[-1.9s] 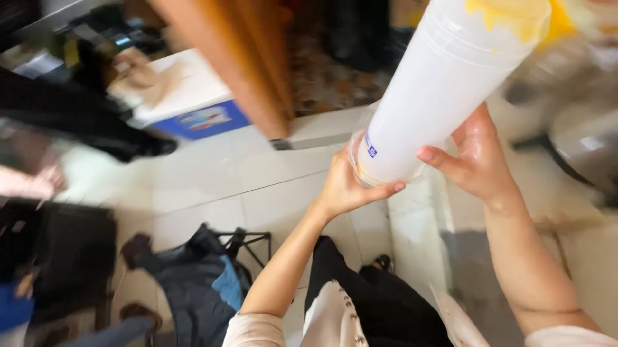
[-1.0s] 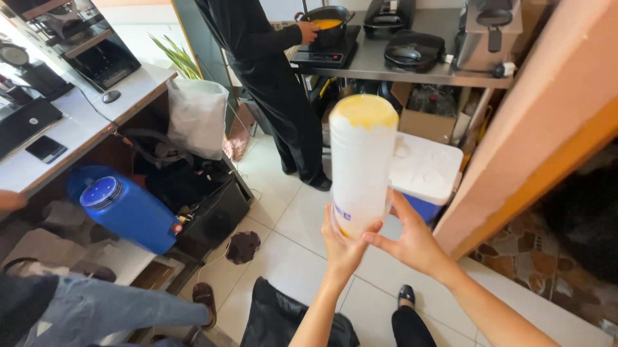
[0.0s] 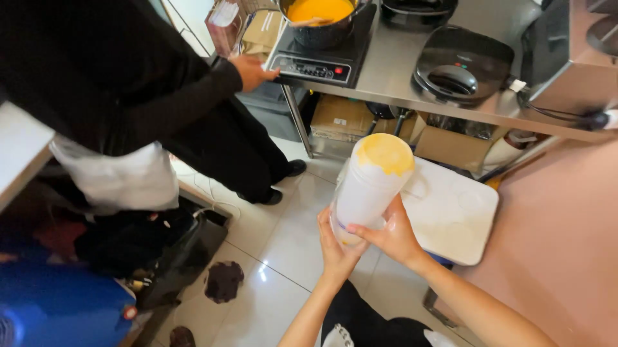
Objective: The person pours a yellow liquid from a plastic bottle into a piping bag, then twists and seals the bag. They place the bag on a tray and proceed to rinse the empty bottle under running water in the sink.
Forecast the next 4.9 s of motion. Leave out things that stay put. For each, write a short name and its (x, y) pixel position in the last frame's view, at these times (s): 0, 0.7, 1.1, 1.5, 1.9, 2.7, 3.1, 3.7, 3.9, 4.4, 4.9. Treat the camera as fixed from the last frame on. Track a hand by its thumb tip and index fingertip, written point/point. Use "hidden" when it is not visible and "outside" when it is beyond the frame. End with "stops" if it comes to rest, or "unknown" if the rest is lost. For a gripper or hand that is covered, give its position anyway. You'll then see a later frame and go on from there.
translucent plastic squeeze bottle: (372, 183) (341, 56) (364, 15) (350, 25) (369, 28) outside outside outside outside outside hidden
clear plastic piping bag: (345, 231) (315, 136) (318, 130) (320, 143) (323, 142) (452, 229) outside outside outside outside outside
left hand: (367, 231)/(332, 203) (339, 134)/(309, 112) (338, 135)/(311, 112) (344, 144)/(318, 118) (342, 149)/(325, 122) (464, 256)/(471, 219) outside outside outside outside unknown
right hand: (349, 225)/(371, 177) (331, 127)/(339, 93) (364, 74)/(363, 56) (345, 104)/(350, 71) (370, 90)/(370, 72) (554, 276)/(595, 242) outside outside outside outside unknown

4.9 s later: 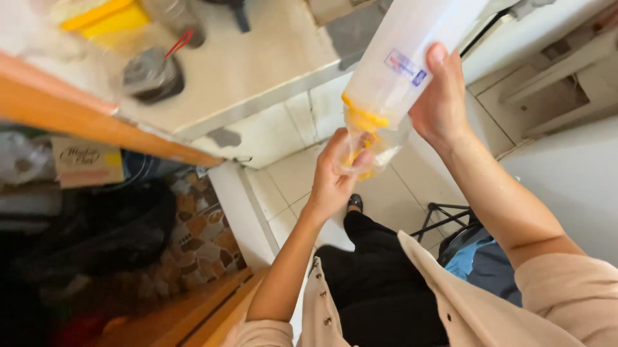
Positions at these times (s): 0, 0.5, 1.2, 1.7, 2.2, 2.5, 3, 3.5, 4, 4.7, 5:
translucent plastic squeeze bottle: (410, 43) outside outside outside outside outside outside outside outside hidden hidden
clear plastic piping bag: (370, 152) (420, 26) outside outside (319, 1) (296, 22) outside outside outside (342, 171) (333, 321)
left hand: (370, 155)/(368, 137) (420, 43)/(416, 18) outside outside outside/(298, 3) (285, 26)/(271, 23) outside outside/(301, 16) (342, 46)/(334, 50) (384, 225)/(362, 220) outside
right hand: (439, 55)/(420, 24) outside outside outside outside/(337, 6) outside/(344, 15) outside outside outside (283, 142)/(280, 126) (264, 310)/(266, 293)

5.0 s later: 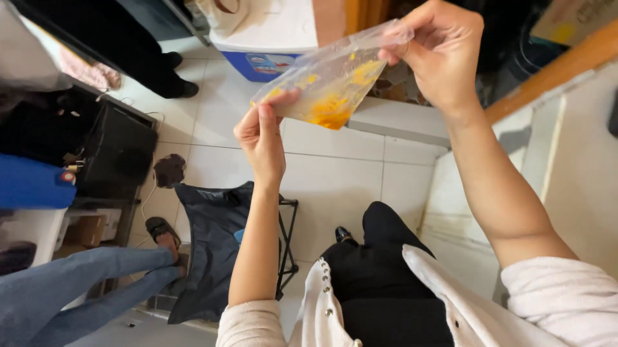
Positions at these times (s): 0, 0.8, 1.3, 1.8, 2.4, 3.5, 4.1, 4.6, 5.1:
clear plastic piping bag: (333, 82) outside outside outside outside outside outside outside outside
left hand: (266, 103)/(285, 93) outside outside outside outside outside outside outside outside
right hand: (389, 29)/(397, 40) outside outside unknown

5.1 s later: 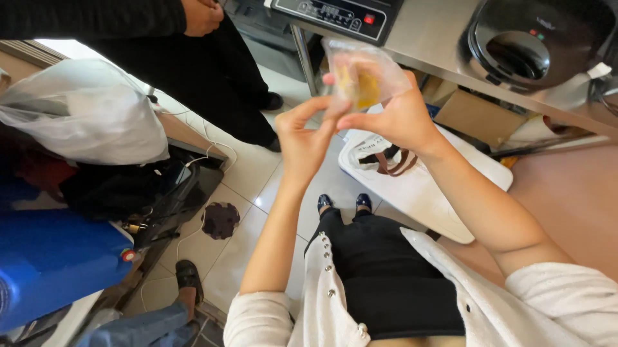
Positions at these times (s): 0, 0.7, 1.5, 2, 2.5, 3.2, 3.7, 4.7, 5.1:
clear plastic piping bag: (362, 77) (484, 87) (610, 178) outside outside outside outside outside outside
left hand: (339, 106)/(337, 97) (406, 109)/(405, 105) (525, 178)/(527, 166) outside outside outside outside outside outside
right hand: (343, 117)/(352, 68) (454, 85)/(488, 65) (594, 167)/(604, 169) outside outside outside (617, 180)/outside outside outside

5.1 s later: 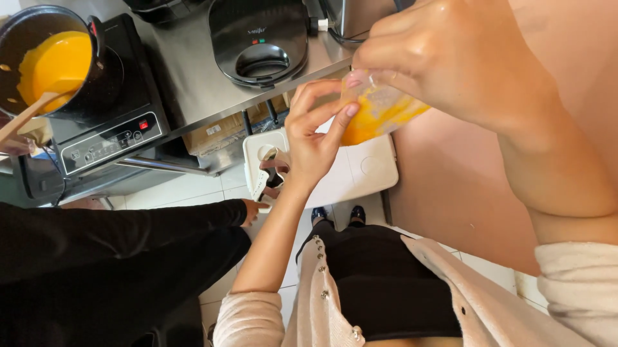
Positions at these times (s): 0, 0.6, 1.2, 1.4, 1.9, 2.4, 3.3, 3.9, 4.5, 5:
clear plastic piping bag: (384, 108) (388, 118) (382, 109) (382, 113) (366, 59) (303, 56) (336, 61) (283, 64) (303, 62) (288, 69)
left hand: (356, 107)/(354, 97) (364, 131)/(359, 116) (384, 131)/(380, 116) (377, 133)/(373, 120) (331, 96)/(345, 97) (356, 132)/(343, 93) (335, 100)/(342, 124) (285, 70)/(305, 91) (306, 74)/(318, 101) (291, 79)/(307, 105)
right hand: (364, 80)/(372, 73) (382, 92)/(377, 86) (369, 89)/(362, 80) (363, 81)/(356, 78) (358, 117)/(340, 70) (293, 115)/(302, 40) (335, 42)/(311, 38) (337, 106)/(322, 92) (349, 111)/(333, 125) (340, 120)/(331, 121)

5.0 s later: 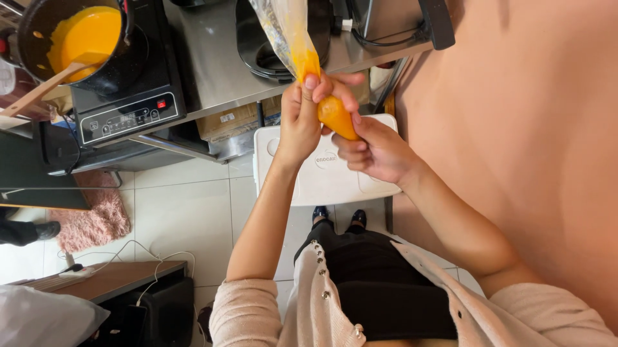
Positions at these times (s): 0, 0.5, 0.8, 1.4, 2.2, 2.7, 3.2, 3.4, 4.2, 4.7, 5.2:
clear plastic piping bag: (306, 63) (288, 63) (194, 69) outside (280, 57) (299, 67) (328, 79) (336, 71) (331, 119) (297, 91) (313, 90)
left hand: (308, 73)/(321, 100) (285, 72)/(307, 95) (204, 81)/(240, 99) outside/(9, 247) (282, 58)/(299, 57) (303, 68)/(318, 72) (316, 95)/(323, 109) (308, 85)/(312, 101) (316, 116)/(323, 109) (289, 74)/(284, 71) (308, 88)/(310, 74)
right hand: (351, 119)/(342, 119) (348, 106)/(326, 134) (293, 107)/(256, 138) (79, 241)/(15, 234) (326, 97)/(313, 116) (327, 115)/(334, 101) (338, 27)/(335, 52) (360, 36)/(353, 52) (335, 100)/(337, 97) (285, 103)/(281, 76) (311, 94)/(305, 83)

